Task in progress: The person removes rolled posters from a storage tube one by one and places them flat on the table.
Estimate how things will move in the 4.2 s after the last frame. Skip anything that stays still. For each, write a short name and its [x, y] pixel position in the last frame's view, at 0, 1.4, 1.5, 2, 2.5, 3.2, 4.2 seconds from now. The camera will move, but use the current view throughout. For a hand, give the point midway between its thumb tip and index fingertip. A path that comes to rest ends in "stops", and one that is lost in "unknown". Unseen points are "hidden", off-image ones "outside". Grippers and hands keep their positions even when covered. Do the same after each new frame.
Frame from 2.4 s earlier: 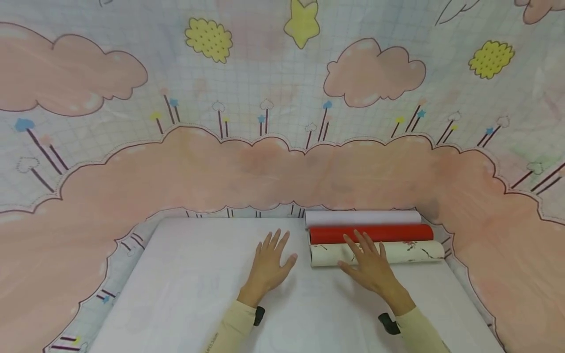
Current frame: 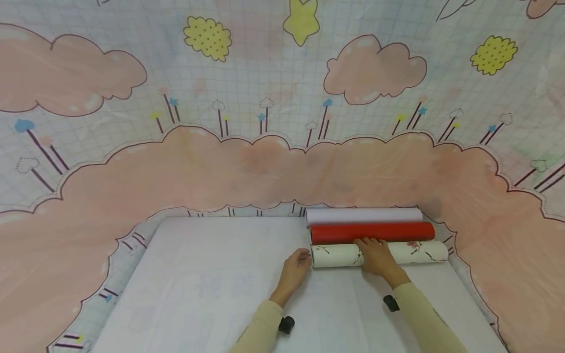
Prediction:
left hand: [305, 254] [297, 267] [297, 269] [300, 269] [301, 268] [293, 261] [286, 256]

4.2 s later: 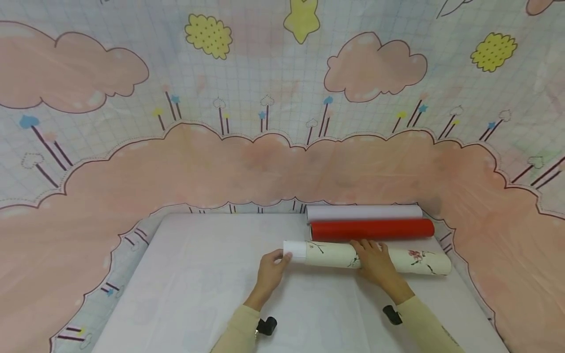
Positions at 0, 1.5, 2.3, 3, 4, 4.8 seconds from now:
cream floral poster tube: [379, 259] [387, 254] [392, 253] [391, 251] [400, 255] [389, 248]
World Champions poster: [295, 251] [288, 251] [281, 251] [269, 253] [237, 246] [246, 247]
left hand: [287, 253] [261, 251] [243, 251] [219, 254] [183, 257] [190, 255]
right hand: [348, 256] [357, 254] [362, 253] [361, 251] [370, 252] [360, 245]

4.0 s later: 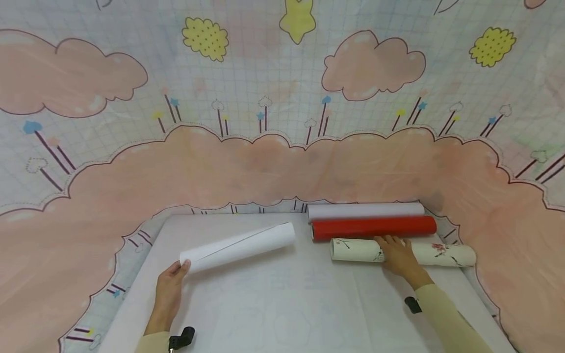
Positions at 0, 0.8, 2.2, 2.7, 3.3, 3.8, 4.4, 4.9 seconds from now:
cream floral poster tube: [403, 253] [391, 247] stops
World Champions poster: [238, 247] [247, 248] [275, 246] [287, 244] [288, 241] [288, 246] stops
left hand: [185, 259] [192, 256] [218, 249] [230, 245] [233, 240] [232, 243] [235, 244] [233, 235]
right hand: [372, 251] [362, 244] [335, 234] [332, 233] [332, 227] [333, 233] [337, 231] [343, 230]

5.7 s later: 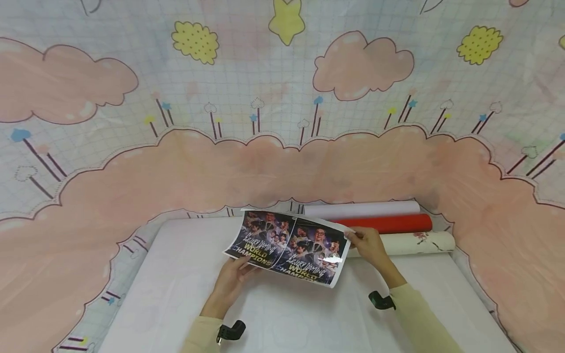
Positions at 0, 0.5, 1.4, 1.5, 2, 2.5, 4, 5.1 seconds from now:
World Champions poster: [287, 246] [282, 243] [290, 260] [290, 260] [290, 262] [293, 256] [291, 250] [282, 239]
left hand: [243, 251] [250, 254] [256, 256] [256, 254] [257, 247] [258, 251] [252, 244] [243, 246]
right hand: [339, 233] [334, 237] [316, 247] stops

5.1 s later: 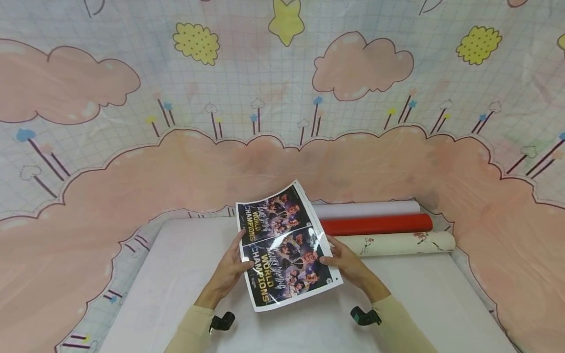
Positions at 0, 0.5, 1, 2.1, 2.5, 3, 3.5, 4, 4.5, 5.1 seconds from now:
World Champions poster: [282, 238] [274, 246] [268, 254] [232, 245] [230, 244] [226, 242] [213, 244] [208, 241] stops
left hand: [243, 246] [226, 238] [221, 243] [187, 257] [185, 259] [175, 257] [159, 263] [152, 262] [151, 264] [194, 265]
right hand: [312, 245] [312, 255] [315, 256] [278, 257] [274, 256] [272, 251] [259, 252] [244, 259] [245, 260] [264, 259]

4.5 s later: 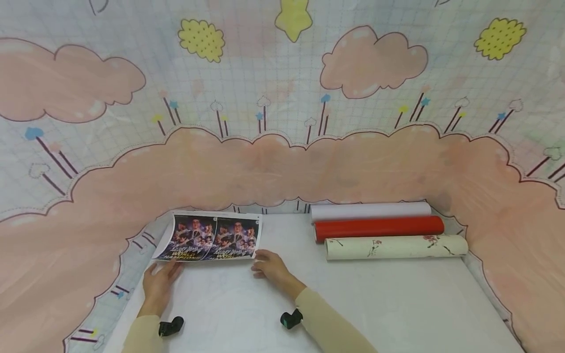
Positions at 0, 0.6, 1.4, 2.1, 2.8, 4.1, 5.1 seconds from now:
left hand: [158, 261] [199, 263] [249, 259] [278, 241] [300, 230] [313, 230] [306, 222]
right hand: [250, 259] [269, 259] [317, 263] [350, 243] [354, 230] [348, 227] [352, 220]

